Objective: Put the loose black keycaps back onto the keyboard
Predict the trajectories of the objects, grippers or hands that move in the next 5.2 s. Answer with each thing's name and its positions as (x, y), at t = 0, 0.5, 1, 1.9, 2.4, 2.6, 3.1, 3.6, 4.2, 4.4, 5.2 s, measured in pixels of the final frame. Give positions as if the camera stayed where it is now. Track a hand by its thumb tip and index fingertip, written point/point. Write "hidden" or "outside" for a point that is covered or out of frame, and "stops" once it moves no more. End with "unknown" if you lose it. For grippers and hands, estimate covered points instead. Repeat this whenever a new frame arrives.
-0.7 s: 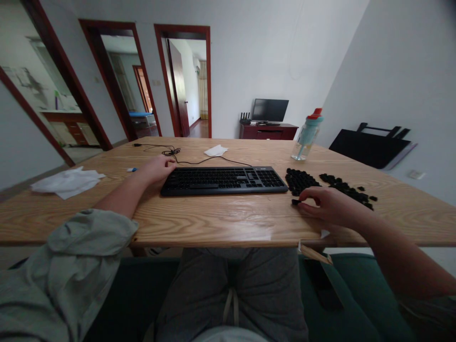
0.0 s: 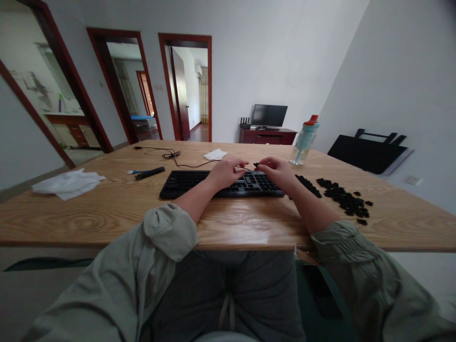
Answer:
black keycap: (256, 164) (251, 170) (250, 169) (243, 162) (240, 163) (242, 164) (255, 169) (276, 174) (273, 175) stops
left hand: (244, 171)/(249, 165) (247, 174)/(251, 169) (245, 172)/(248, 168) (242, 167)/(242, 160) (240, 167)/(238, 160) (242, 168)/(241, 163) (254, 171)/(255, 168) (244, 168)/(246, 166) (241, 170)/(244, 165) (241, 171)/(245, 165) (236, 168)/(240, 164)
right hand: (257, 166)/(259, 167) (254, 166)/(250, 174) (253, 169)/(251, 168) (253, 171)/(253, 162) (259, 167)/(259, 162) (257, 167)/(256, 166) (257, 172)/(255, 169) (276, 173)/(272, 173) (272, 176)/(270, 176) (272, 177)/(271, 178) (275, 182)/(271, 179)

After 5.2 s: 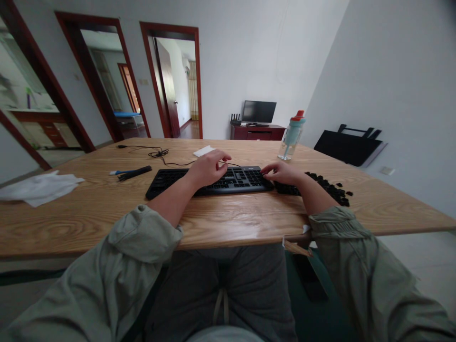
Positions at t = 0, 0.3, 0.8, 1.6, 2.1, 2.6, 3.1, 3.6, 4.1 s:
black keycap: (264, 174) (264, 174) (267, 179) (267, 178) (257, 183) (256, 183) (274, 185) (296, 205) (298, 206)
left hand: (225, 165)/(228, 161) (181, 157)/(182, 153) (154, 162)/(153, 159) (154, 162)/(154, 160) (155, 163)/(155, 161) (156, 163)/(156, 161) (159, 164)/(158, 162) stops
right hand: (264, 178)/(260, 175) (265, 177)/(261, 174) (269, 183)/(265, 179) (268, 183)/(264, 179) (258, 186)/(256, 183) (258, 186)/(255, 183) (270, 186)/(272, 190) (298, 209)/(297, 210) (300, 210)/(294, 208)

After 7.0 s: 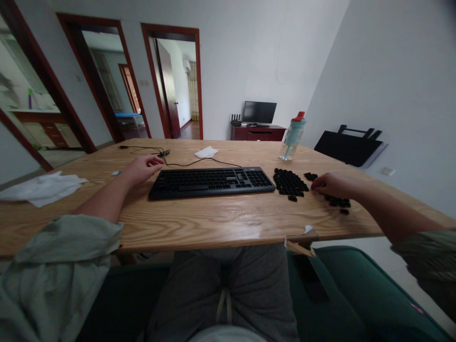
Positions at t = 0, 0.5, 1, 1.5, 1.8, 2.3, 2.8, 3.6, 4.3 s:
long black keycap: hidden (314, 187) (287, 169) (243, 177) (242, 178) (238, 175) (254, 174) (257, 183) (258, 185)
left hand: (165, 167)/(164, 165) (164, 167)/(164, 165) (187, 161)/(188, 158) (239, 182)/(242, 176) (238, 177)/(237, 175) (241, 181)/(241, 172) (254, 177)/(254, 175) (255, 183)/(256, 183) (255, 186)/(256, 187)
right hand: (316, 190)/(314, 194) (318, 190)/(317, 193) (285, 167)/(284, 169) (241, 173)/(241, 177) (243, 172)/(237, 171) (243, 174)/(242, 170) (257, 176)/(255, 175) (262, 184)/(257, 184) (264, 185)/(257, 187)

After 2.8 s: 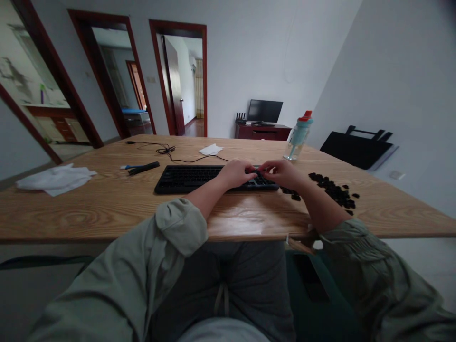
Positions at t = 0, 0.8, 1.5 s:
long black keycap: (257, 172) (260, 181) (261, 183)
left hand: (257, 175)/(257, 174) (258, 181)/(259, 182) (258, 184)/(259, 185)
right hand: (260, 174)/(258, 173) (265, 182)/(260, 183) (267, 184)/(260, 185)

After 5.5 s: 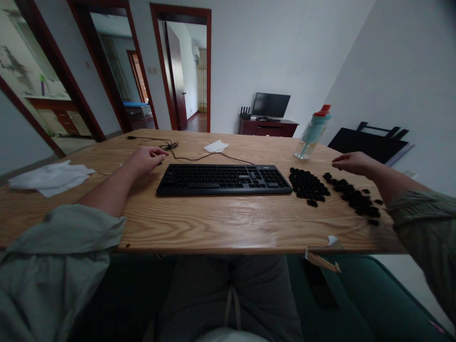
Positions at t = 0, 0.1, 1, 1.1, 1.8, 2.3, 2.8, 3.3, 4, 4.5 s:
black keyboard: (224, 180) (224, 180) (224, 180) (224, 180) (226, 178) (209, 184) stops
long black keycap: hidden hidden (255, 165) (254, 164) (239, 159) (245, 159) (269, 170) (264, 179) (266, 174) hidden
black stick-shaped cleaning tool: (144, 168) (144, 168) (144, 168) (144, 168) (144, 168) (144, 168) (145, 168) (145, 167) (134, 149) (151, 162)
left hand: (167, 157)/(168, 156) (169, 156)/(170, 154) (254, 170)/(252, 165) (253, 170)/(251, 165) (236, 164)/(235, 160) (246, 166)/(240, 163) (184, 147)/(183, 146) (143, 163)/(139, 162) (129, 153)/(121, 151) (149, 164)/(143, 164)

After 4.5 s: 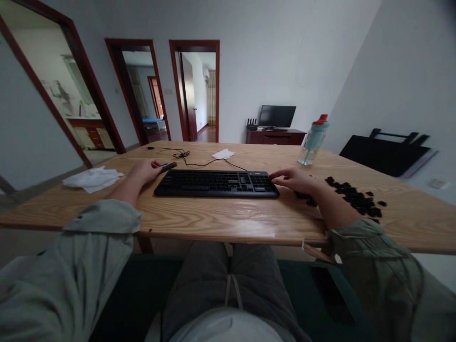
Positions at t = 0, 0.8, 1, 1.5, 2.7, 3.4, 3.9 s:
left hand: (165, 170)/(160, 170) (170, 169)/(167, 169) stops

